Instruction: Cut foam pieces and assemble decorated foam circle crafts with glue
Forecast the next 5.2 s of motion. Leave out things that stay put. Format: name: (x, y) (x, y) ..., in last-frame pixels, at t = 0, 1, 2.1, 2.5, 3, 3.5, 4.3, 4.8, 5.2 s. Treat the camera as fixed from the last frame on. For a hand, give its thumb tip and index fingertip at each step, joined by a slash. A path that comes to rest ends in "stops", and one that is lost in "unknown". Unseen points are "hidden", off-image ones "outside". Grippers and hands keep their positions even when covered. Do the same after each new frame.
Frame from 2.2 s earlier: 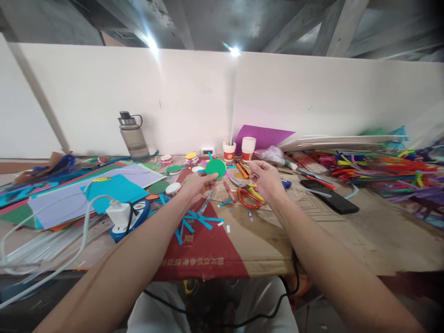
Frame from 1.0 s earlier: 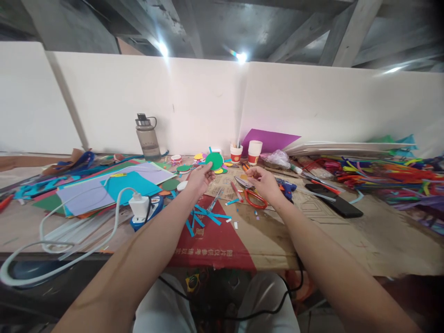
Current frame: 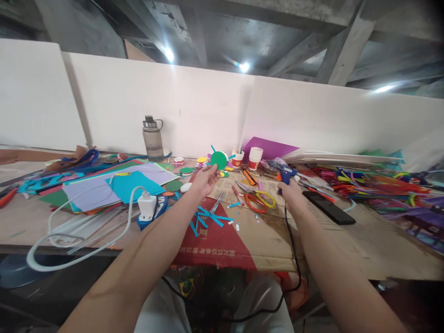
green foam circle craft with blue strips: (219, 160) (214, 176) (215, 178) (215, 176) (218, 168) (221, 160) (224, 164) stops
blue hot glue gun: hidden (262, 174) (261, 174) (262, 174) (262, 175) (282, 185) (282, 191) stops
small blue foam strip: (234, 205) (234, 205) (234, 205) (234, 205) (234, 205) (234, 205) (234, 205) (234, 203) (247, 172)

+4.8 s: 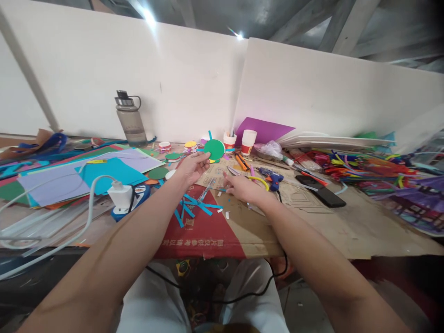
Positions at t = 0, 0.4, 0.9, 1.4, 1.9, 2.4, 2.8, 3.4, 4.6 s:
small blue foam strip: (224, 191) (238, 157) (243, 153) (238, 161) (235, 155) stops
left hand: (212, 154)/(204, 155) (212, 154)/(206, 155) (215, 155)/(210, 155) (215, 159)/(214, 158) (216, 160)/(217, 160) (215, 161)/(219, 158) (217, 161)/(219, 160) (222, 162)/(220, 159) (221, 161)/(218, 159)
right hand: (229, 191)/(225, 190) (235, 165)/(237, 167) (240, 158)/(242, 160) (240, 159)/(242, 160) (238, 156)/(242, 157) (236, 154)/(238, 156) (235, 155)/(237, 156) (235, 157)/(236, 154) (231, 161)/(231, 161)

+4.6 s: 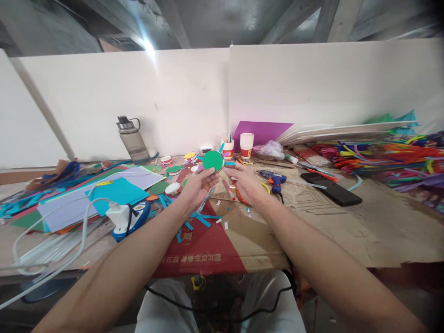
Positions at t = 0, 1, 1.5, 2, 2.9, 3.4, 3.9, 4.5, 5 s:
green foam circle craft with blue strips: (213, 162) (213, 161) (213, 161) (211, 162) (212, 173) (210, 168) (221, 173) stops
small blue foam strip: (230, 164) (227, 170) (226, 169) (218, 176) (208, 187) (209, 184) (215, 188) stops
left hand: (216, 170)/(213, 168) (213, 167)/(208, 167) (212, 167)/(207, 167) (208, 165)/(202, 167) (213, 169)/(206, 170) (210, 165)/(204, 168) (222, 174)/(217, 172) (225, 177)/(218, 173) (225, 176)/(220, 175)
right hand: (223, 169)/(224, 169) (230, 161)/(225, 165) (230, 162)/(225, 165) (236, 162)/(242, 168) (232, 170)/(236, 176) (224, 170)/(226, 181) unknown

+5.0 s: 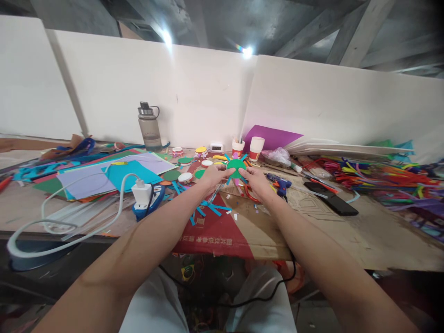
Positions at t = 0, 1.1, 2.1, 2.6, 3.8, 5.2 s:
green foam circle craft with blue strips: (236, 168) (237, 168) (234, 169) (213, 151) (222, 174) (222, 179)
small blue foam strip: (229, 181) (227, 180) (224, 182) (202, 144) hidden hidden
pink marker pen: hidden hidden hidden hidden (259, 175) (247, 162)
left hand: (239, 171)/(233, 171) (238, 172)/(233, 171) (236, 168)/(232, 169) (209, 147)/(206, 149) (226, 172)/(218, 173) (221, 174)/(217, 178)
right hand: (237, 169)/(235, 172) (237, 168)/(239, 170) (237, 169)/(238, 176) (242, 172)/(243, 174) (266, 158)/(263, 161) (245, 161)/(245, 152)

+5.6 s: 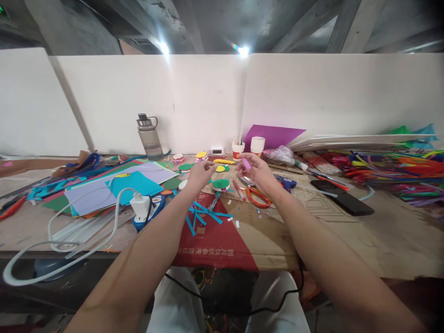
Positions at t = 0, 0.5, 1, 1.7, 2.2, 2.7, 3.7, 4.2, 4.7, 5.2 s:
green foam circle craft with blue strips: (221, 184) (221, 184) (221, 184) (221, 184) (221, 184) (221, 184) (222, 168) (226, 167) (231, 174) (230, 174)
pink marker pen: (246, 165) (244, 163) (247, 163) (260, 160) (253, 164) (238, 176) (246, 161) (253, 164) (250, 167) (248, 169)
translucent pink pen cap: (241, 175) (232, 170) (229, 176) (242, 205) (241, 211) stops
left hand: (216, 167)/(215, 167) (231, 176)/(234, 172) (235, 178)/(234, 184) (240, 209)/(242, 210) (229, 174)/(226, 183) (216, 182)/(213, 185) (221, 166)/(216, 166) (227, 163)/(223, 164) (233, 170)/(234, 171) (232, 170)/(232, 173)
right hand: (241, 166)/(239, 159) (241, 160)/(238, 164) (243, 160)/(242, 167) (260, 150)/(259, 162) (248, 160)/(249, 168) (234, 175)/(234, 178) (244, 159)/(242, 165) (240, 161)/(243, 161) (239, 166)/(239, 166) (237, 166)/(238, 167)

